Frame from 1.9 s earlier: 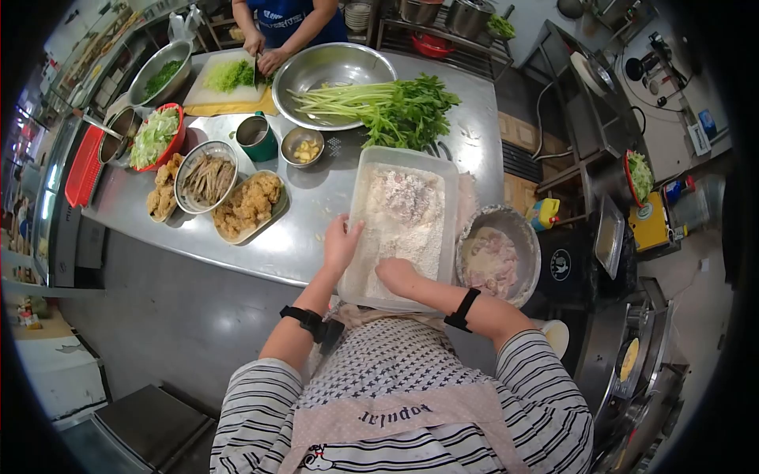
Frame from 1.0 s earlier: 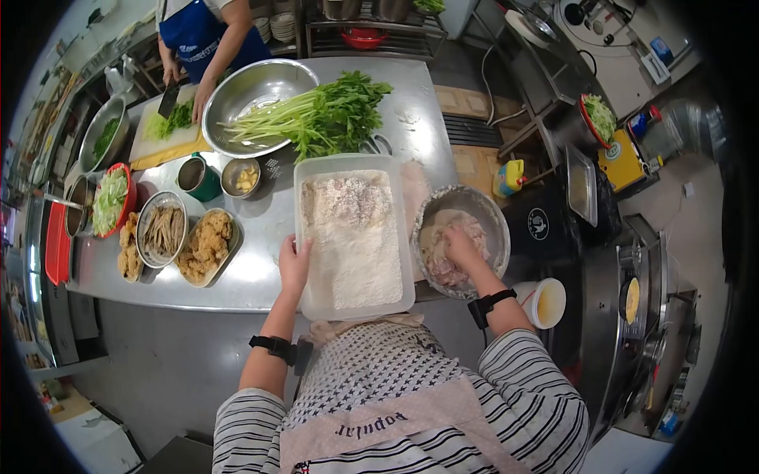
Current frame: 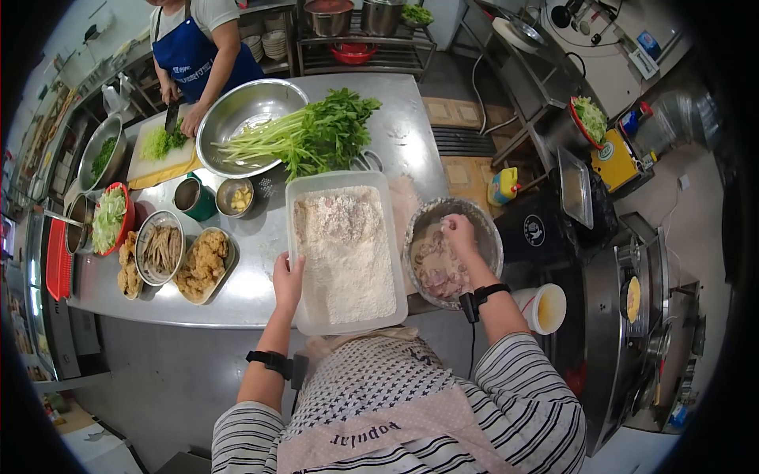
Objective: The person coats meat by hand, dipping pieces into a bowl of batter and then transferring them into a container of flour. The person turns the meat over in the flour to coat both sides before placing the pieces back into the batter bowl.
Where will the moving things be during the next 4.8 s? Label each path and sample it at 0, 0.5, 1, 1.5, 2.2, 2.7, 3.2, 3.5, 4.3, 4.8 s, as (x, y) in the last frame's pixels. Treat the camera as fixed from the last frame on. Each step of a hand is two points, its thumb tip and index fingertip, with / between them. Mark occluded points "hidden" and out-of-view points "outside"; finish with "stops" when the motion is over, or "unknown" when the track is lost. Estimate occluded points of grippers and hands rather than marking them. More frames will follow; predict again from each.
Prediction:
raw meat piece: (446, 232) (444, 247) (354, 282) (350, 277) hidden hidden hidden hidden hidden hidden
raw meat piece: hidden hidden hidden hidden hidden (425, 250) (432, 246) (438, 237) (337, 276) (341, 273)
right hand: (444, 225)/(447, 224) (443, 239)/(445, 240) (360, 283)/(359, 279) (354, 268)/(355, 265) (435, 249)/(436, 234) (426, 255)/(426, 241) (431, 248)/(431, 245) (440, 242)/(438, 231) (361, 291)/(359, 276) (344, 271)/(341, 265)

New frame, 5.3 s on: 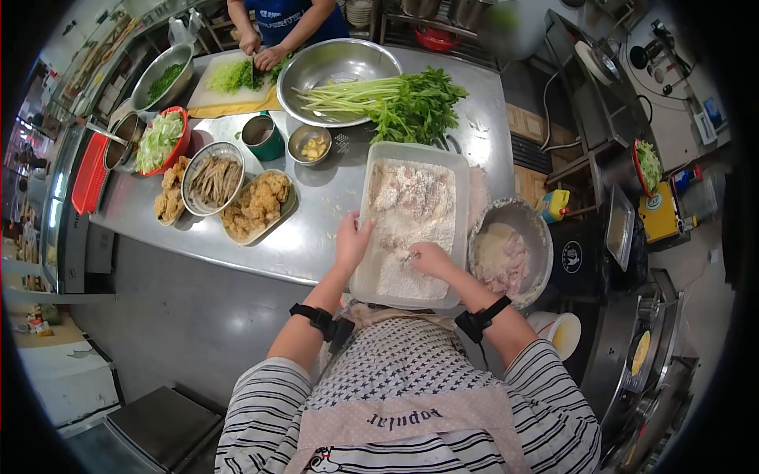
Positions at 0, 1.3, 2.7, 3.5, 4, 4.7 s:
raw meat piece: (404, 254) (405, 250) (425, 191) hidden hidden hidden
right hand: (414, 261)/(415, 254) (414, 251)/(414, 249) (443, 201)/(436, 191) (483, 201)/(480, 190) (494, 243)/(495, 242) (489, 264)/(490, 260)

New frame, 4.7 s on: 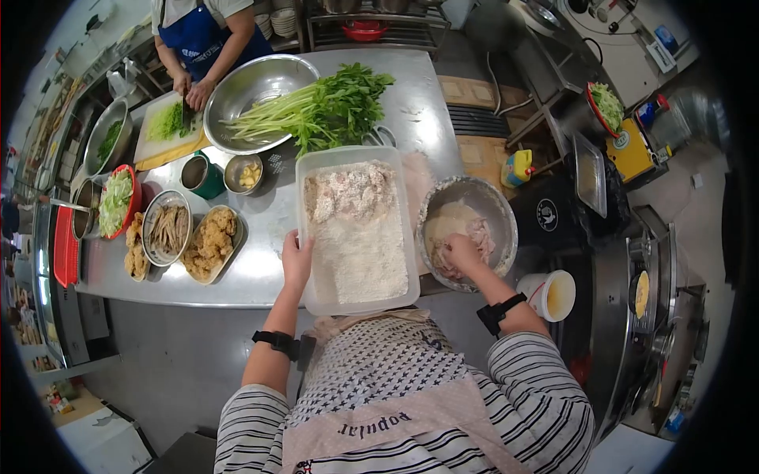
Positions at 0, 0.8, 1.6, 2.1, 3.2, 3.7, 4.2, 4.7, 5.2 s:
raw meat piece: (446, 256) (353, 263) hidden hidden hidden hidden hidden hidden hidden
raw meat piece: hidden hidden hidden (458, 233) (466, 198) (444, 220) (456, 236) (453, 222) (356, 278)
right hand: (446, 249)/(447, 245) (366, 255)/(369, 252) (416, 172)/(415, 168) (461, 236)/(457, 226) (466, 200)/(465, 199) (445, 217)/(441, 211) (450, 239)/(450, 230) (447, 225)/(441, 221) (351, 271)/(355, 267)

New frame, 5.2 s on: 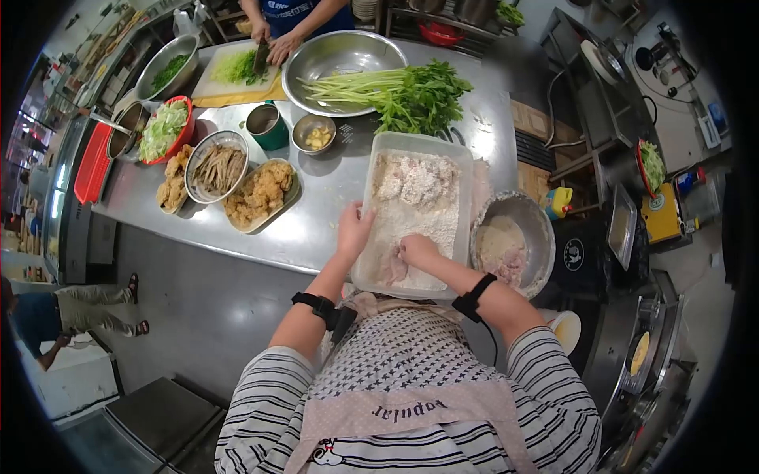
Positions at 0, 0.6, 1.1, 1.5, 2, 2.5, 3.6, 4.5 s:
raw meat piece: (397, 264) (396, 266) (396, 186) (393, 172) stops
raw meat piece: hidden hidden hidden hidden (501, 243) (504, 224) (515, 224) (519, 237)
right hand: (399, 255)/(403, 253) (400, 268)/(402, 268) (418, 176)/(415, 174) (510, 240)/(516, 239) (503, 250)/(502, 231) (503, 219)/(501, 215) (514, 215)/(516, 221) (520, 228)/(518, 231)

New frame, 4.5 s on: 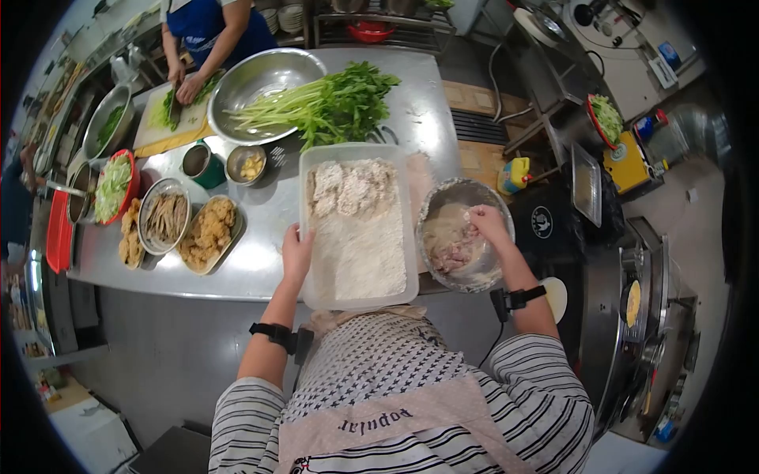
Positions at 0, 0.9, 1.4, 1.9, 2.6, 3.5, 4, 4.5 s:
raw meat piece: (470, 223) (368, 279) (384, 196) hidden hidden hidden hidden hidden
raw meat piece: hidden hidden hidden (444, 249) (460, 214) (477, 227) (352, 273) (374, 256)
right hand: (469, 214)/(468, 217) (371, 273)/(369, 271) (396, 180)/(398, 183) (445, 247)/(449, 237) (464, 205)/(460, 209) (479, 221)/(476, 223) (366, 278)/(362, 273) (380, 248)/(380, 248)

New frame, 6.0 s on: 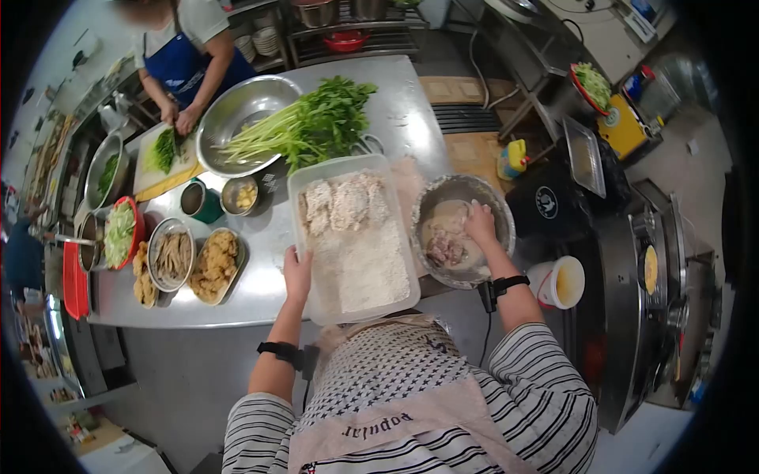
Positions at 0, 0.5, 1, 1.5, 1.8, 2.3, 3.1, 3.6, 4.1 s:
raw meat piece: (470, 213) (462, 221) (478, 231) (449, 214) (352, 286) (364, 275) hidden hidden hidden
right hand: (471, 214)/(475, 202) (464, 222)/(464, 216) (478, 218)/(475, 222) (456, 208)/(447, 206) (358, 289)/(353, 285) (378, 263)/(379, 258) (391, 184)/(389, 178) (464, 217)/(462, 217) (460, 232)/(458, 228)

